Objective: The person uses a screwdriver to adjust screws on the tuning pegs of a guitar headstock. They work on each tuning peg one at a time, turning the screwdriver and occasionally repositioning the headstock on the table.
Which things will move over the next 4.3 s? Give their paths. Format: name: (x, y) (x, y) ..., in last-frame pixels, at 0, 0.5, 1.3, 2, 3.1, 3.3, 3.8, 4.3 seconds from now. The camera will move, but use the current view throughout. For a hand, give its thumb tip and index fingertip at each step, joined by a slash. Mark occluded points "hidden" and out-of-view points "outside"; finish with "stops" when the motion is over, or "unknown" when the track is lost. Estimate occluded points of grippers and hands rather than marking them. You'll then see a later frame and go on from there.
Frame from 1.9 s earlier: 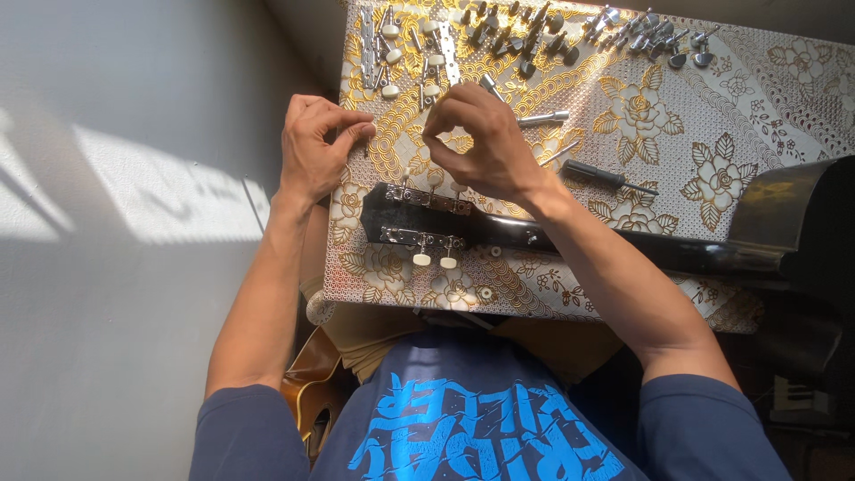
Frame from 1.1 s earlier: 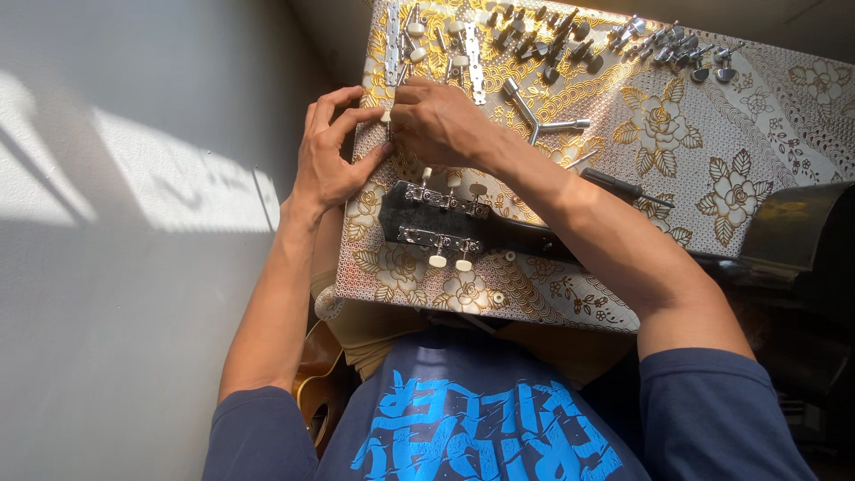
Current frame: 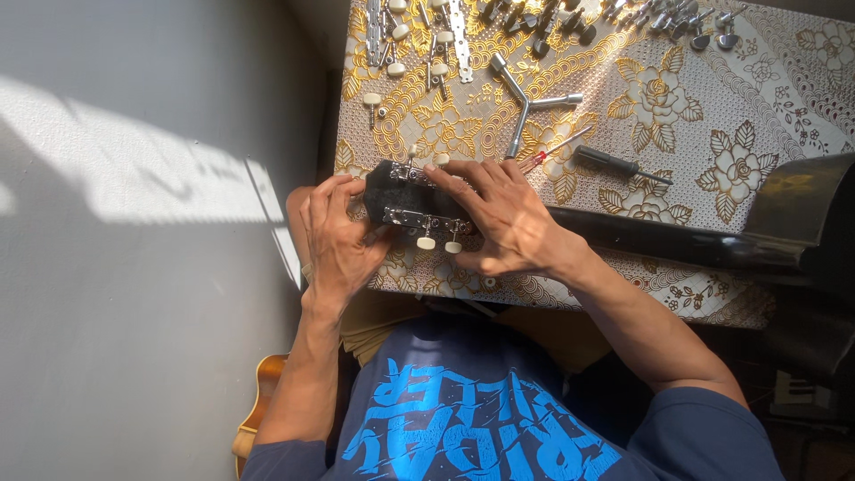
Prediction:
black acoustic guitar: (655, 240) (636, 234) (681, 250) (694, 253) (693, 243) (717, 232) (717, 232) (644, 215)
black-handled screwdriver: (617, 163) (617, 163) (617, 163) (617, 163) (617, 163) (617, 163) (594, 158) (609, 148)
left hand: (394, 220)/(377, 236) (388, 194)/(381, 201) (393, 157)/(384, 158) (385, 164)/(406, 122) (392, 139)/(383, 104) (395, 133)/(388, 92) (369, 187)/(342, 134) (417, 220)/(372, 165)
right hand: (453, 267)/(431, 166) (471, 234)/(451, 127) (460, 267)/(433, 171) (451, 258)/(431, 184) (453, 255)/(430, 185) (448, 257)/(429, 185) (583, 170)/(584, 144) (604, 155)/(609, 132)

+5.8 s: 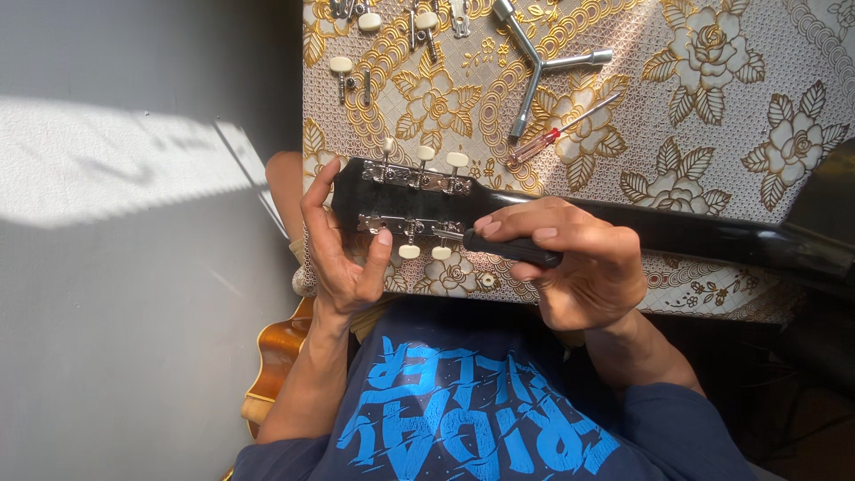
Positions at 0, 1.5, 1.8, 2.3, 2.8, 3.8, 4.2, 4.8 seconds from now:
black acoustic guitar: (655, 231) (633, 263) (642, 268) (640, 271) (659, 293) (621, 298) (655, 318) (664, 305)
black-handled screwdriver: (505, 246) (420, 278) (407, 287) (403, 288) (401, 308) (392, 314) (389, 316) (405, 317)
left hand: (386, 232)/(335, 165) (426, 249)/(424, 224) (423, 239)/(422, 230) (418, 236)/(418, 232) (423, 235)/(419, 235) (415, 231)/(413, 232) (419, 241)/(418, 232) (420, 238)/(419, 229)
right hand: (526, 266)/(552, 240) (436, 287)/(456, 274) (426, 291)/(430, 287) (431, 298)/(432, 289) (436, 292)/(427, 278) (428, 283)/(431, 312) (425, 309)/(415, 268) (426, 328)/(427, 312)

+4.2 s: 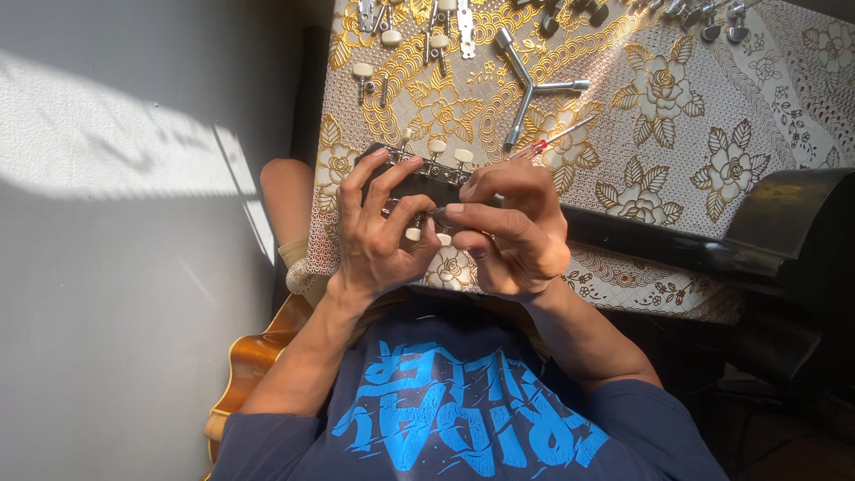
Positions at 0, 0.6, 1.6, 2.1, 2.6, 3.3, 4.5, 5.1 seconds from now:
black-handled screwdriver: (452, 215) (453, 231) (454, 232) (453, 228) (459, 232) (468, 234) stops
left hand: (431, 218)/(430, 210) (431, 217)/(431, 209) (430, 219)/(428, 210) (433, 229)/(425, 207) (403, 221)/(331, 169) (429, 225)/(348, 150) (432, 223)/(430, 209) (429, 224)/(430, 211)
right hand: (461, 239)/(450, 210) (454, 268)/(458, 250) (455, 261)/(465, 243) (462, 257)/(466, 243) (465, 259)/(463, 248) (484, 254)/(470, 251) (476, 250)/(472, 237) (464, 249)/(471, 236)

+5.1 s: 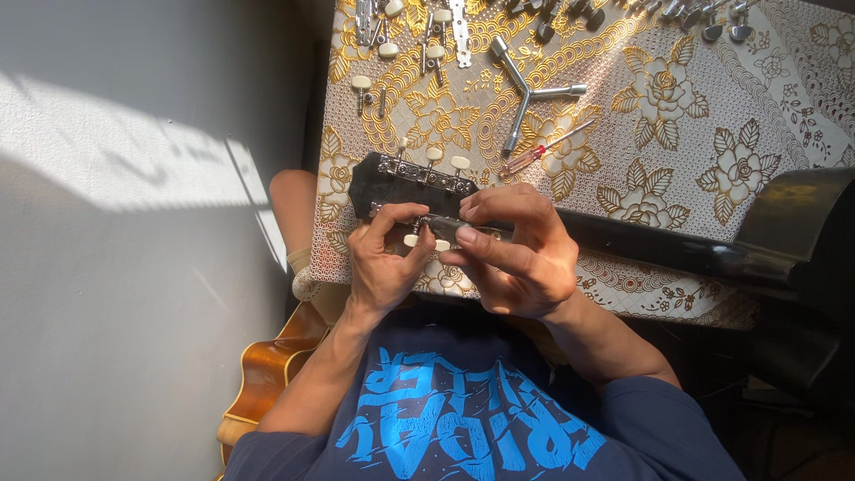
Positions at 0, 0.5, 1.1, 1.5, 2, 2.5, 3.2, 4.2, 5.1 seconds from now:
right hand: (451, 250)/(456, 237) (450, 257)/(457, 243) (453, 252)/(454, 241) (450, 258)/(457, 240) (448, 257)/(453, 244) (453, 251)/(460, 239) (455, 252)/(455, 238) (445, 266)/(457, 241) (446, 259)/(455, 240)

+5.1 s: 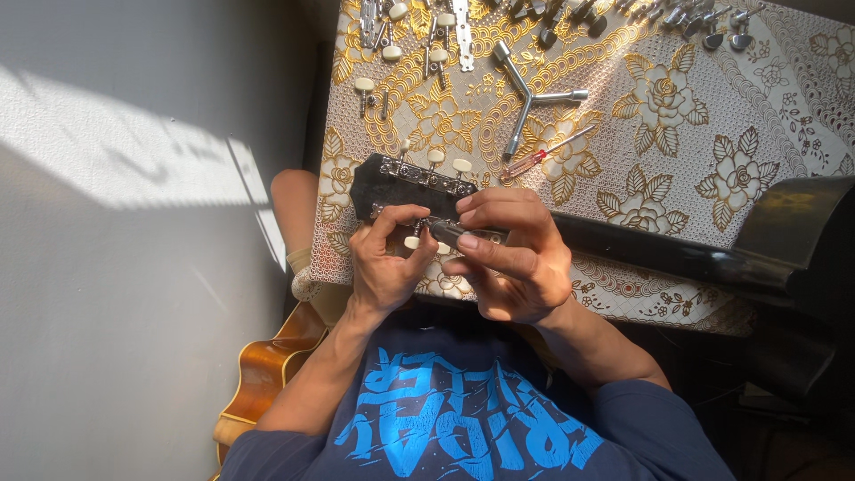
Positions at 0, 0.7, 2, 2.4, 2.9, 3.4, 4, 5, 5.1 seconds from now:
right hand: (447, 261)/(456, 242) (461, 253)/(461, 241) (457, 254)/(457, 241) (462, 251)/(458, 238) (457, 252)/(460, 239) (453, 254)/(457, 242) (455, 257)/(455, 244) stops

